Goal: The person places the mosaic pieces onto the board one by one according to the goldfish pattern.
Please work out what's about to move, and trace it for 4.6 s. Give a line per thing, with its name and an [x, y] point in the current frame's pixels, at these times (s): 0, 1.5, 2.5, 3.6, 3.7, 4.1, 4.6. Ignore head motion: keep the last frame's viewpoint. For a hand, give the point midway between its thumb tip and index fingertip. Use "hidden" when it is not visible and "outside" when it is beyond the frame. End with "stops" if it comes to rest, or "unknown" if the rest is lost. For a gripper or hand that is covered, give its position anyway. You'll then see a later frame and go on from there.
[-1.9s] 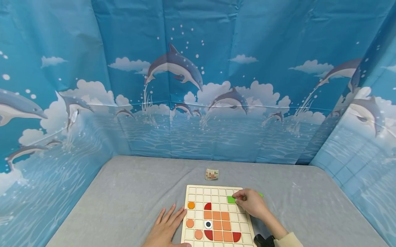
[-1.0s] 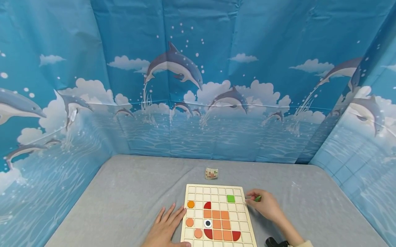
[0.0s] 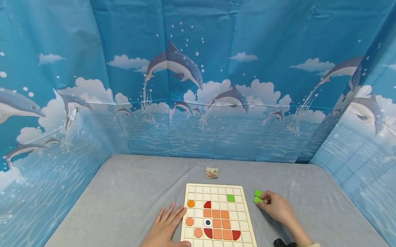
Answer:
green square tile: [258, 200] [257, 206] [239, 203] [232, 206] stops
right hand: [266, 202] [265, 207] [246, 202] [240, 204] stops

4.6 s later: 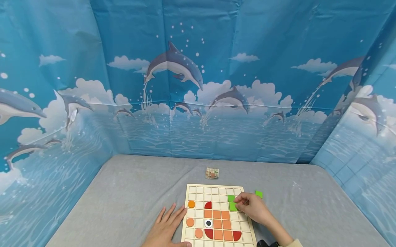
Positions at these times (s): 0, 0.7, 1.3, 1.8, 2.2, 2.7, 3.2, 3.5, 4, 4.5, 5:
green square tile: [259, 194] [259, 194] [259, 194] [259, 194] [259, 196] [256, 202] [256, 204] [252, 201] [245, 205] [242, 207] [241, 207]
right hand: [241, 205] [240, 206] [243, 202] [262, 194] [265, 198] [263, 204] [262, 204] [259, 202] [250, 204] stops

